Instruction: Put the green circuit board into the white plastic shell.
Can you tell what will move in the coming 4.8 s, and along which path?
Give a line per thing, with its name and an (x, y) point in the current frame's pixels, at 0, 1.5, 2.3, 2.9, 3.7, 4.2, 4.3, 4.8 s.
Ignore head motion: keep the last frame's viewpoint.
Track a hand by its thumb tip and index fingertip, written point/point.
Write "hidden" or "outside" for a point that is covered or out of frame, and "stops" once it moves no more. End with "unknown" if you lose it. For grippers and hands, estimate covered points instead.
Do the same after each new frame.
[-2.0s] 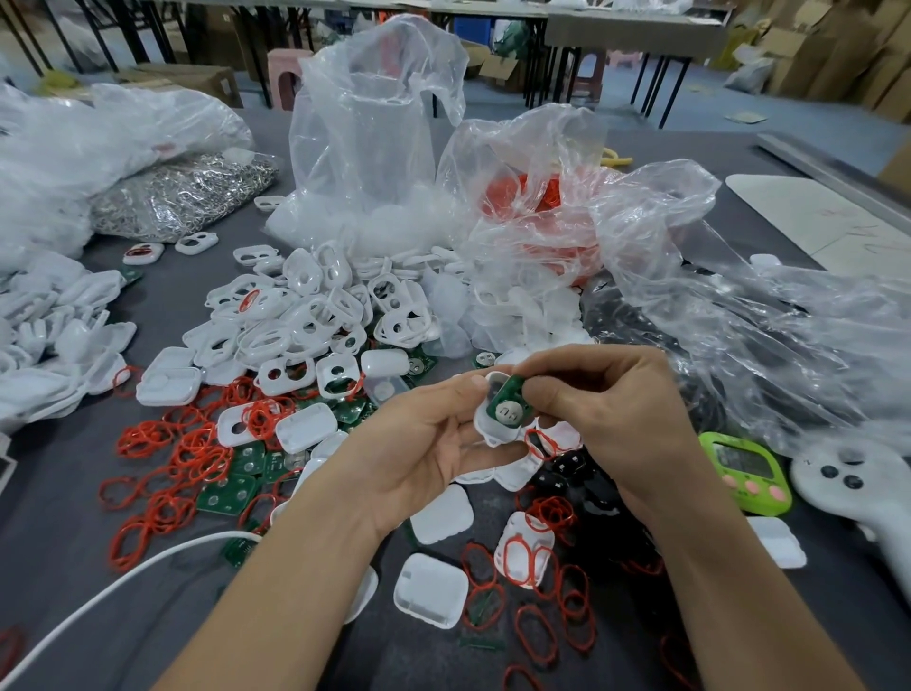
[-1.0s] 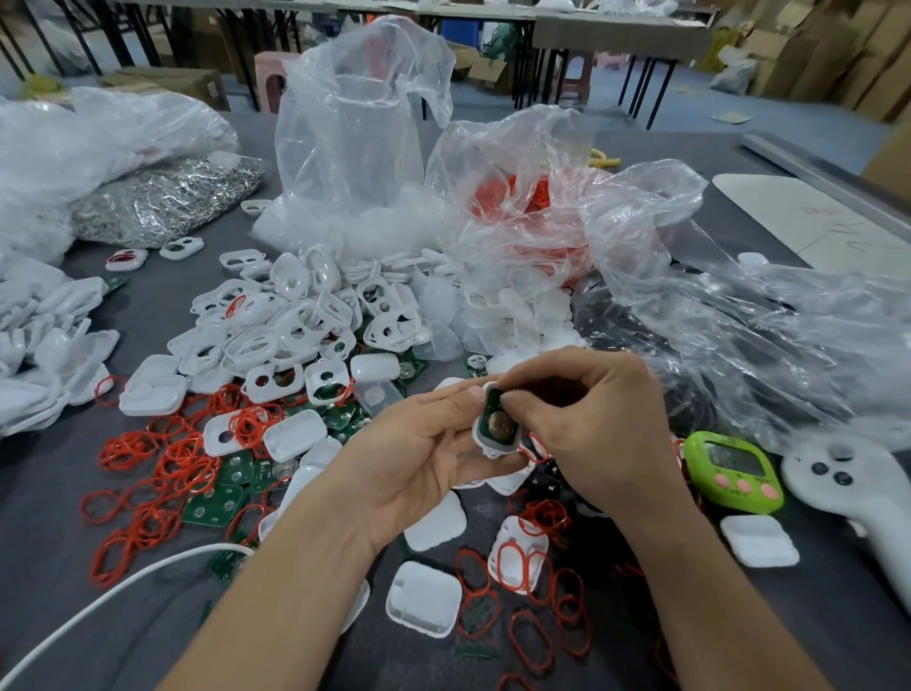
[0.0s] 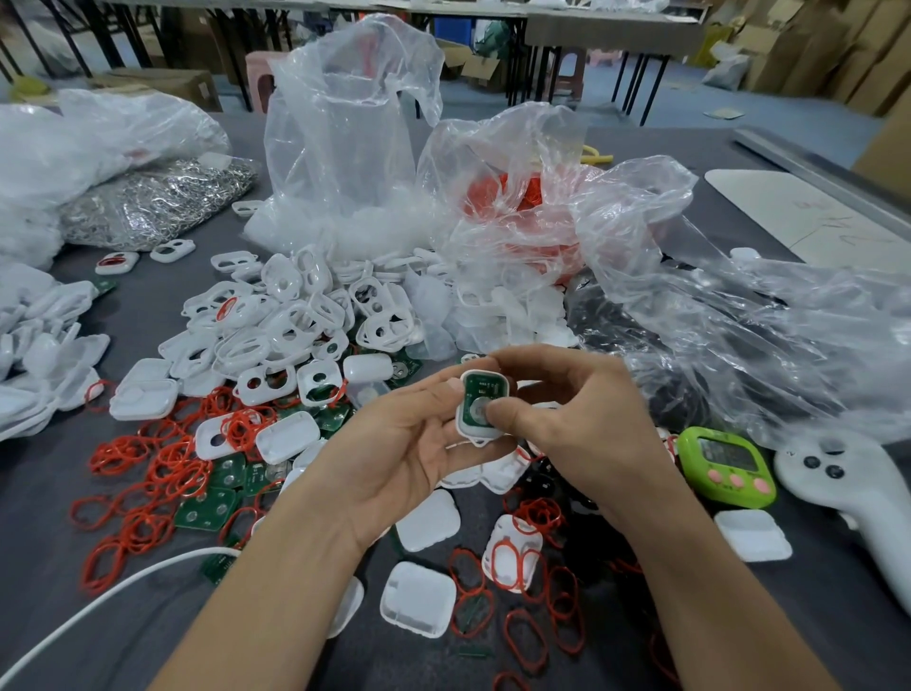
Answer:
green circuit board: (483, 396) (469, 404) (471, 401) (448, 396) (447, 398) (444, 395) (451, 398) (458, 400)
white plastic shell: (481, 407) (467, 417) (470, 414) (446, 402) (445, 403) (442, 399) (450, 403) (455, 404)
white back cover: (503, 472) (503, 472) (503, 472) (503, 472) (504, 474) (537, 397) (538, 397) (519, 387)
left hand: (470, 386)/(505, 370) (468, 412)/(496, 386) (474, 408)/(497, 382) (441, 396)/(463, 374) (448, 401)/(461, 375) (449, 400)/(463, 374) (458, 404)/(473, 379) (464, 406)/(481, 378)
right hand: (489, 409)/(483, 366) (484, 392)/(468, 381) (476, 417)/(463, 378) (557, 370)/(543, 360) (491, 453)/(503, 441) (552, 391)/(553, 394) (554, 379)/(554, 376) (530, 390)/(510, 369)

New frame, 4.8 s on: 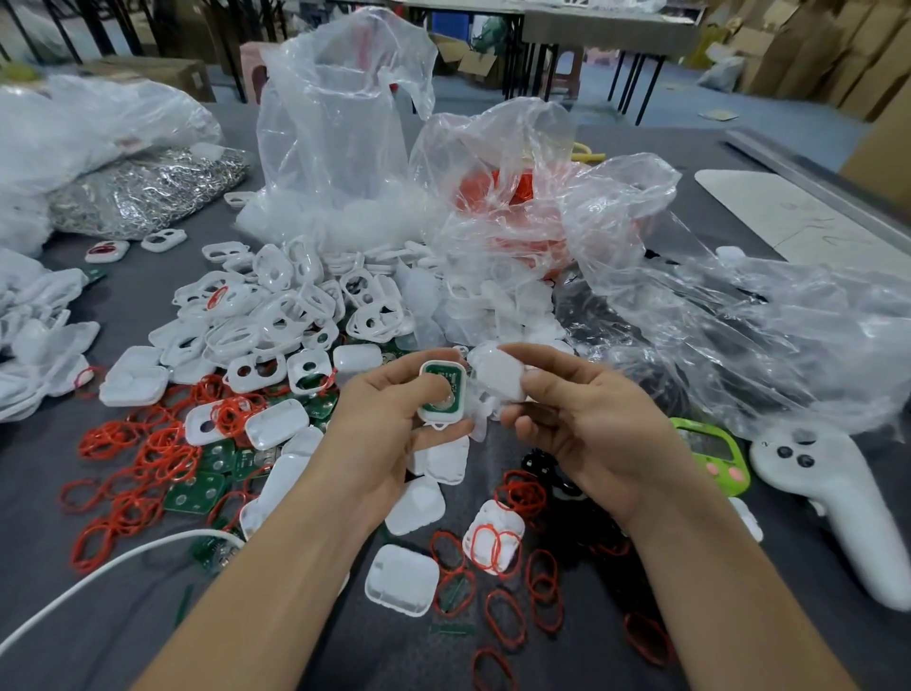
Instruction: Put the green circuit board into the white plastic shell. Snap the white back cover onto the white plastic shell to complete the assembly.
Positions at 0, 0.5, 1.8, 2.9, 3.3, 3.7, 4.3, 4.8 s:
white plastic shell: (441, 393) (445, 394) (463, 412) (480, 396) (484, 406) (469, 399) stops
white back cover: (501, 375) (502, 386) (464, 406) (481, 390) (485, 403) (471, 394) (479, 399) (481, 401)
left hand: (450, 396)/(466, 367) (451, 395)/(468, 367) (467, 410)/(494, 377) (470, 388)/(493, 350) (482, 420)/(493, 356) (473, 415)/(486, 362) (480, 436)/(484, 372) (483, 439)/(487, 374)
right hand: (514, 380)/(495, 359) (508, 385)/(490, 359) (477, 380)/(467, 371) (498, 366)/(497, 360) (493, 375)/(495, 376) (479, 411)/(478, 379) (477, 423)/(481, 373) (479, 427)/(478, 379)

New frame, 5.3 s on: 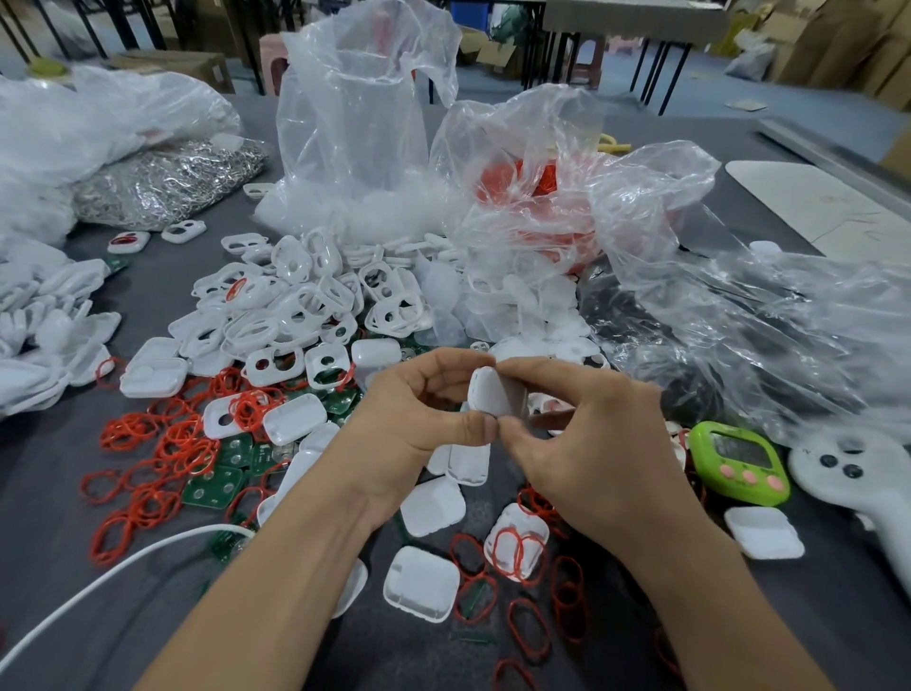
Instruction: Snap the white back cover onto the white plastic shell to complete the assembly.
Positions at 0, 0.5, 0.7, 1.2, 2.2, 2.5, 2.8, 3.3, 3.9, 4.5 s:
left hand: (501, 432)/(502, 367) (485, 387)/(505, 383) (481, 388)/(503, 382) (473, 391)/(497, 376) (475, 379)/(517, 371) (487, 373)/(492, 350) (482, 377)/(486, 352) (484, 389)/(491, 365) (491, 388)/(499, 353) (503, 386)/(505, 368)
right hand: (496, 420)/(493, 359) (501, 433)/(488, 375) (502, 434)/(486, 379) (493, 409)/(472, 377) (516, 391)/(514, 385) (518, 381)/(512, 381) (507, 386)/(501, 374) (501, 400)/(503, 381) (508, 386)/(504, 363) (497, 390)/(500, 377)

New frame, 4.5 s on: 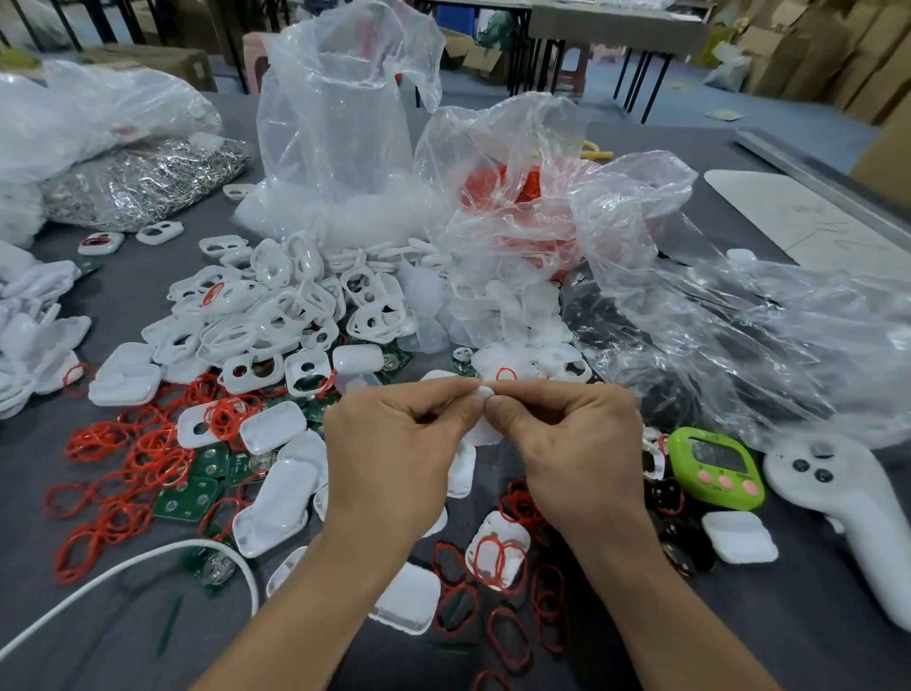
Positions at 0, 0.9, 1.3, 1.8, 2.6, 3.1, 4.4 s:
white plastic shell: (484, 396) (500, 395) (492, 408) (492, 405) (488, 397) (498, 376) (516, 397)
white back cover: (484, 396) hidden hidden hidden hidden (500, 372) hidden
left hand: (485, 393)/(487, 376) (479, 380)/(477, 351) (480, 398)/(492, 368) (491, 388)/(509, 365) (486, 423)/(491, 398) (507, 400)/(498, 354) (475, 375)/(466, 344)
right hand: (479, 397)/(482, 385) (494, 393)/(486, 379) (487, 402)/(486, 392) (480, 427)/(476, 391) (486, 423)/(497, 404) (496, 397)/(483, 347) (514, 397)/(475, 379)

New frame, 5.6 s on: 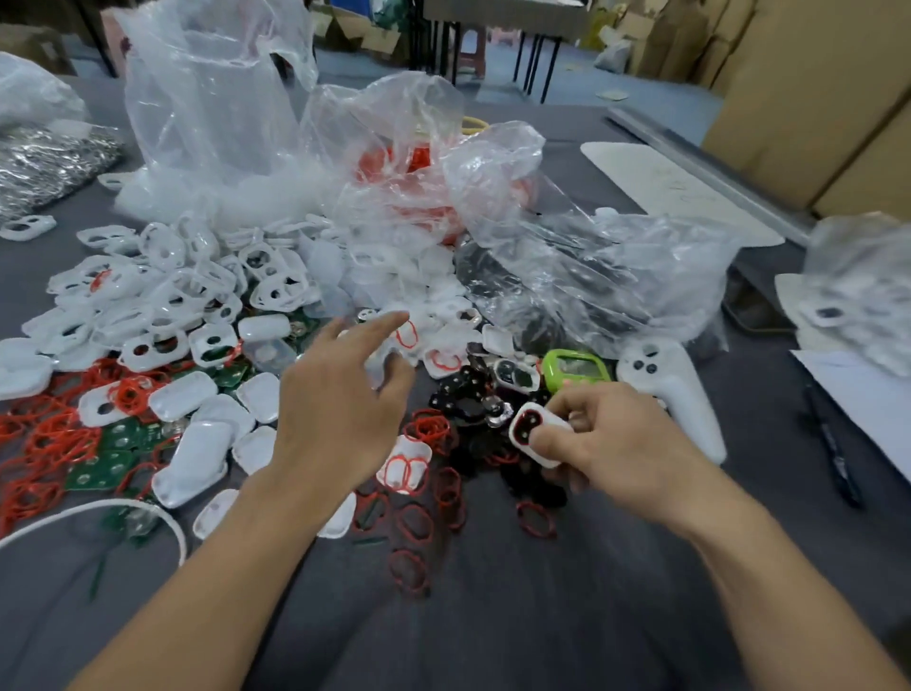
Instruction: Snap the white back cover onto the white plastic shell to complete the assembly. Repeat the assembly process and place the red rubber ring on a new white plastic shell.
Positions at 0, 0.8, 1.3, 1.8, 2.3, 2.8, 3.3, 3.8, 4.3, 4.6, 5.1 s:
white plastic shell: (539, 435) hidden hidden (572, 465) stops
white plastic shell: hidden hidden hidden hidden hidden (304, 306) (341, 296) (348, 306) (285, 298) (308, 303) (343, 326)
red rubber ring: hidden hidden hidden (445, 321) (445, 321) (445, 321) (445, 321) (445, 321) (445, 321) (442, 329) (404, 295)
translucent plastic insert: hidden hidden (363, 351) (358, 356) (391, 379) stops
left hand: (397, 354)/(404, 312) (388, 374)/(363, 317) (367, 372)/(372, 324) (312, 374)/(320, 284) (281, 351)/(290, 310) (249, 334)/(257, 299) (326, 304)/(335, 285) (371, 314)/(361, 282) (262, 277)/(304, 269) (292, 285)/(320, 269) (383, 343)/(366, 312)
right hand: (531, 441)/(544, 452) (430, 335)/(405, 325) (420, 326)/(392, 291) (381, 349)/(369, 339) (336, 305)/(295, 296) (284, 285)/(298, 293) (315, 297)/(343, 294) (359, 336)/(362, 342) (439, 339)/(417, 320) (447, 332)/(434, 315) (422, 292)/(411, 296)

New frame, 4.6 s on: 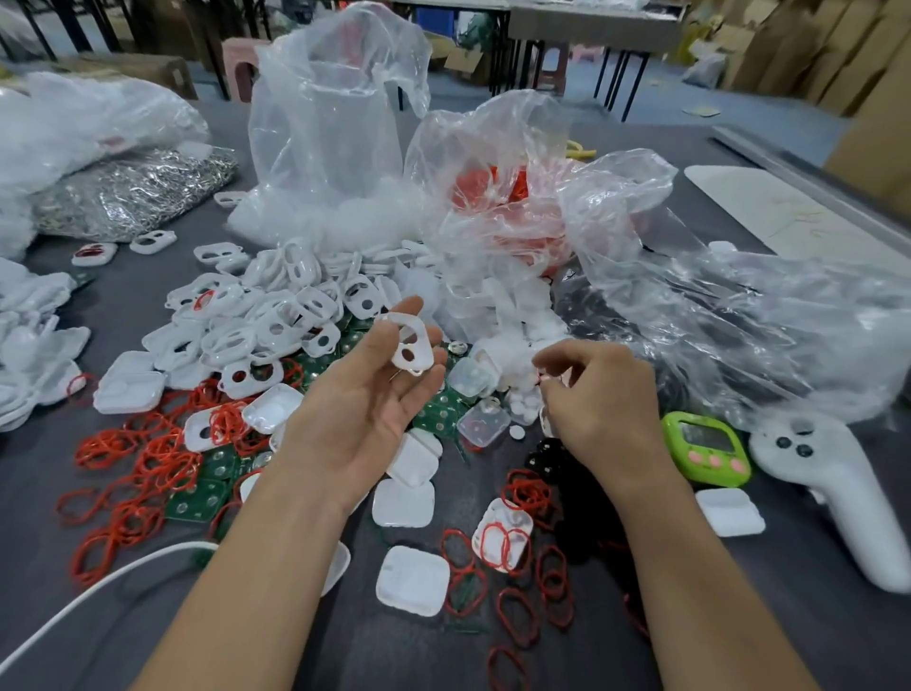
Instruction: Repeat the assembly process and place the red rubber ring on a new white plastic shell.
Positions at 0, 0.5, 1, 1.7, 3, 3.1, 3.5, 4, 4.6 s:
white plastic shell: (408, 343) (445, 372) (464, 383) (466, 384) (473, 375) (474, 379) (477, 380) (476, 382) (460, 379)
red rubber ring: (545, 379) (518, 347) (475, 374) (475, 384) (477, 371) (478, 374) (482, 375) (480, 379) (467, 373)
left hand: (395, 324)/(422, 306) (486, 395)/(470, 359) (462, 386)/(480, 356) (468, 390)/(475, 359) (470, 377)/(473, 344) (473, 379)/(476, 346) (472, 387)/(474, 351) (474, 389)/(479, 351) (460, 383)/(469, 355)
right hand: (546, 378)/(532, 359) (529, 339)/(521, 345) (479, 384)/(477, 374) (475, 384)/(469, 367) (486, 362)/(487, 374) (484, 364)/(486, 373) (492, 363)/(489, 369) (487, 372)/(489, 380) (475, 374)/(469, 365)

